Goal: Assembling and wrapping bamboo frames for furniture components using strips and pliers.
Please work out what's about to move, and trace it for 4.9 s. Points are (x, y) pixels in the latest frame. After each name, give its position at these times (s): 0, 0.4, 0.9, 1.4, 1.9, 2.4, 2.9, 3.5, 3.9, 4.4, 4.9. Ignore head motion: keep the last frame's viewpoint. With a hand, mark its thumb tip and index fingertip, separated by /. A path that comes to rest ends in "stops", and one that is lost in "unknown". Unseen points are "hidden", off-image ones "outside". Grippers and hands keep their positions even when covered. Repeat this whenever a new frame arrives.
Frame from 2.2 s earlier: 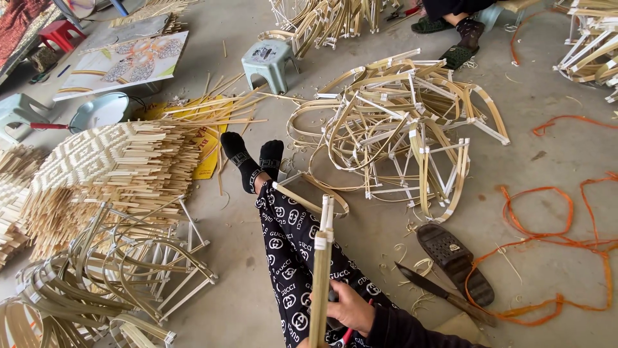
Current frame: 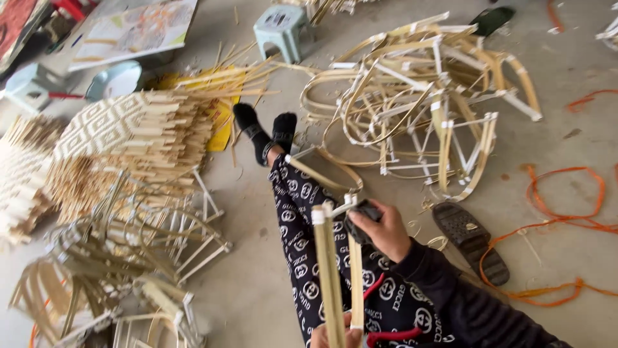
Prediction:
curved bamboo frame with white crossbars: (338, 271) (350, 278) (364, 284) (287, 339) (228, 276) (368, 299) (351, 302) (311, 288) (346, 275) (384, 274) (396, 294)
crumpled grey cloth: (363, 218) (370, 225) (382, 219) (321, 243) (312, 249) stops
long knife with wooden handle: (446, 262) (446, 262) (446, 262) (446, 262) (446, 262) (446, 262) (446, 262) (436, 244) (443, 330) outside (426, 341)
left hand: (355, 326)/(345, 319) (360, 328)/(364, 320) (359, 336)/(366, 320) (269, 284)/(291, 270) outside/(223, 327) (320, 318)/(331, 299) (325, 322)/(334, 307) (318, 316)/(326, 303) (323, 303)/(334, 288) (326, 304)/(338, 290) (326, 320)/(339, 306)
right hand: (353, 217)/(351, 218) (360, 220)/(358, 220) (360, 227)/(355, 224) (319, 249)/(312, 236) (313, 297)/(302, 272) (357, 221)/(363, 228) (409, 224)/(406, 217) (436, 251)/(435, 240) (393, 296)/(375, 276) (360, 335)/(345, 314) (378, 300)/(372, 288)

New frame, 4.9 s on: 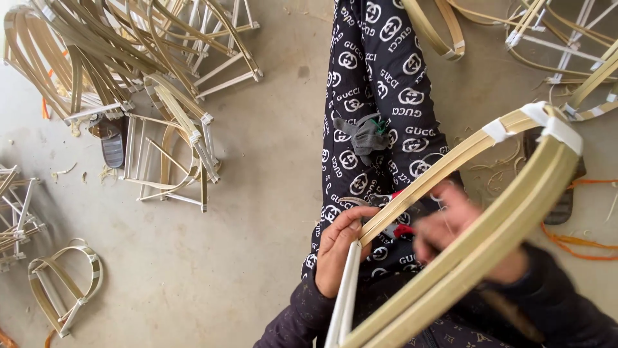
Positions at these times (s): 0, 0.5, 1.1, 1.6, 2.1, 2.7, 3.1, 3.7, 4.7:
curved bamboo frame with white crossbars: (462, 227) (441, 236) (446, 230) (437, 236) (430, 231) (416, 233) (411, 232) (398, 208) (450, 207)
long knife with wooden handle: (478, 290) (507, 239) (446, 275) (495, 251) (472, 290) (503, 256) (497, 257) (467, 279) (451, 301)
left hand: (358, 223)/(378, 213) (346, 235)/(368, 226) (347, 229)/(367, 221) (350, 239)/(370, 231) (363, 223)/(379, 223) (354, 229)/(371, 230) (354, 227)/(371, 230) (357, 212)/(372, 202) (356, 198)/(375, 192)
right hand: (429, 222)/(423, 202) (464, 195)/(459, 181) (403, 242)/(386, 216) (455, 193)/(450, 171) (406, 228)/(391, 198) (437, 195)/(421, 164) (433, 187)/(419, 164) (403, 221)/(389, 219) (382, 245)/(370, 220)

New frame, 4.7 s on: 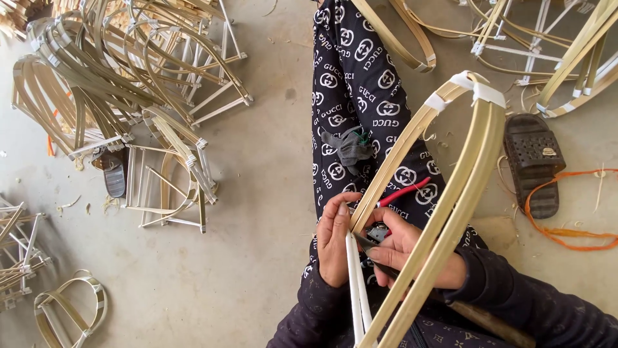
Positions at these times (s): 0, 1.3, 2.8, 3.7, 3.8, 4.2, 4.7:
curved bamboo frame with white crossbars: (430, 208) (372, 232) (336, 221) (348, 188) (341, 199) (350, 212) (389, 218)
long knife with wooden handle: (435, 295) (477, 239) (456, 213) (429, 267) (429, 272) (460, 263) (475, 252)
left hand: (343, 207)/(359, 200) (320, 244)/(340, 240) (359, 224)/(366, 202) (359, 181)/(364, 165) (363, 184)/(365, 172) (367, 212)/(374, 205) (352, 229)/(366, 222)
right hand: (370, 250)/(359, 228) (417, 186)/(400, 178) (425, 173)/(420, 149) (378, 215)/(367, 224) (374, 222)/(365, 229) (409, 204)/(386, 165) (431, 194)/(413, 162)

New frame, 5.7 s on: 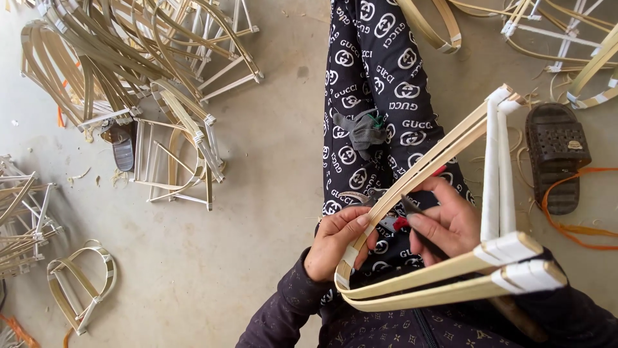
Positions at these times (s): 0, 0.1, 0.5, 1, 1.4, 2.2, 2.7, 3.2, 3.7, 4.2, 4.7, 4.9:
curved bamboo frame with white crossbars: (439, 217) (445, 218) (442, 247) (425, 252) (449, 233) (410, 251) (445, 258) (409, 272) (430, 273) (398, 289) (455, 264) (429, 273)
long knife with wooden handle: (462, 271) (459, 286) (424, 279) (458, 266) (415, 276) (472, 265) (417, 286) (446, 260) (413, 294) (432, 268) (426, 298) (444, 288)
left hand: (364, 218)/(381, 214) (367, 218)/(384, 214) (365, 232)/(378, 235) (345, 255)/(358, 256) (361, 229)/(375, 229) (348, 264)/(364, 259) (368, 246)/(388, 248) (354, 261)/(370, 256) (366, 259)/(381, 265) (339, 288)/(356, 290) (380, 262)/(393, 272) (357, 292)/(371, 303)
right hand: (414, 218)/(409, 190) (402, 232)/(395, 204) (389, 255)/(382, 214) (421, 220)/(410, 207) (386, 248)/(376, 220) (433, 212)/(430, 213) (392, 262)/(377, 226) (423, 230)/(407, 226) (391, 274)/(382, 247) (425, 255)/(407, 240) (409, 278)/(398, 257) (422, 279)/(412, 267)

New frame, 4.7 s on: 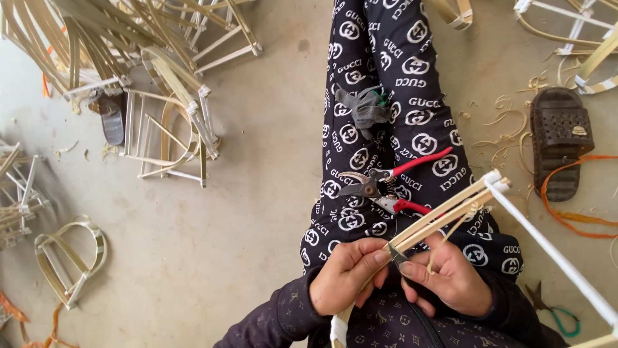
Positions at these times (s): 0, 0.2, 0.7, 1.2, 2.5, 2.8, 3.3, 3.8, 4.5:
curved bamboo frame with white crossbars: (459, 256) (431, 264) (442, 266) (441, 265) (405, 281) (385, 250) (383, 143) (299, 109) (320, 152)
long knife with wooden handle: (425, 288) (443, 279) (421, 301) (429, 297) (434, 263) (450, 258) (458, 175) (467, 78) (511, 127)
left hand: (381, 251)/(394, 262) (356, 280)/(369, 291) (366, 277)/(380, 286) (358, 285)/(376, 286) (332, 283)/(350, 285) (367, 218)/(385, 216) (359, 168)/(364, 157) (350, 108)/(368, 91) (343, 119)/(349, 88)
right hand: (409, 268)/(398, 246) (421, 269)/(411, 256) (405, 283)/(391, 256) (412, 276)/(396, 248) (417, 229)/(401, 226) (397, 199)/(390, 191) (390, 171)/(389, 140) (450, 79)/(435, 67) (432, 146)/(437, 104)

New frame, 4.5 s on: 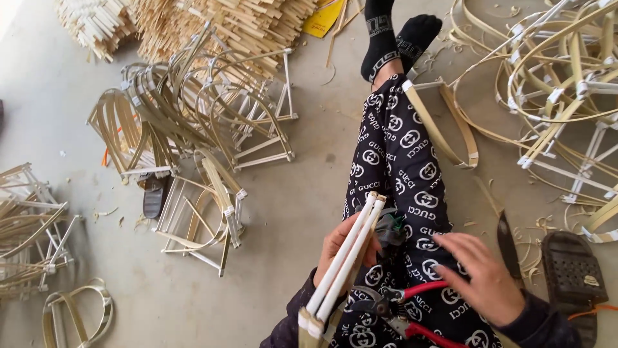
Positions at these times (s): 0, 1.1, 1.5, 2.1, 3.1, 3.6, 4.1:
curved bamboo frame with white crossbars: (343, 266) (358, 282) (376, 295) (405, 314) (386, 328) (277, 231) (418, 227)
red-handled pruning shears: (396, 305) (508, 215) (583, 219) (440, 274) (432, 278) (425, 280) hidden
left hand: (365, 241)/(370, 213) (359, 263)/(370, 249) (377, 253)/(391, 237) (395, 266)/(409, 255) (388, 273)/(402, 262) (263, 223)/(260, 206) (332, 237)/(332, 219)
right hand: (441, 267)/(445, 230) (500, 222)/(494, 193) (517, 238)/(518, 202) (452, 272)/(439, 227) (425, 279)/(421, 252) (400, 294)/(401, 248) (425, 242)/(415, 235)

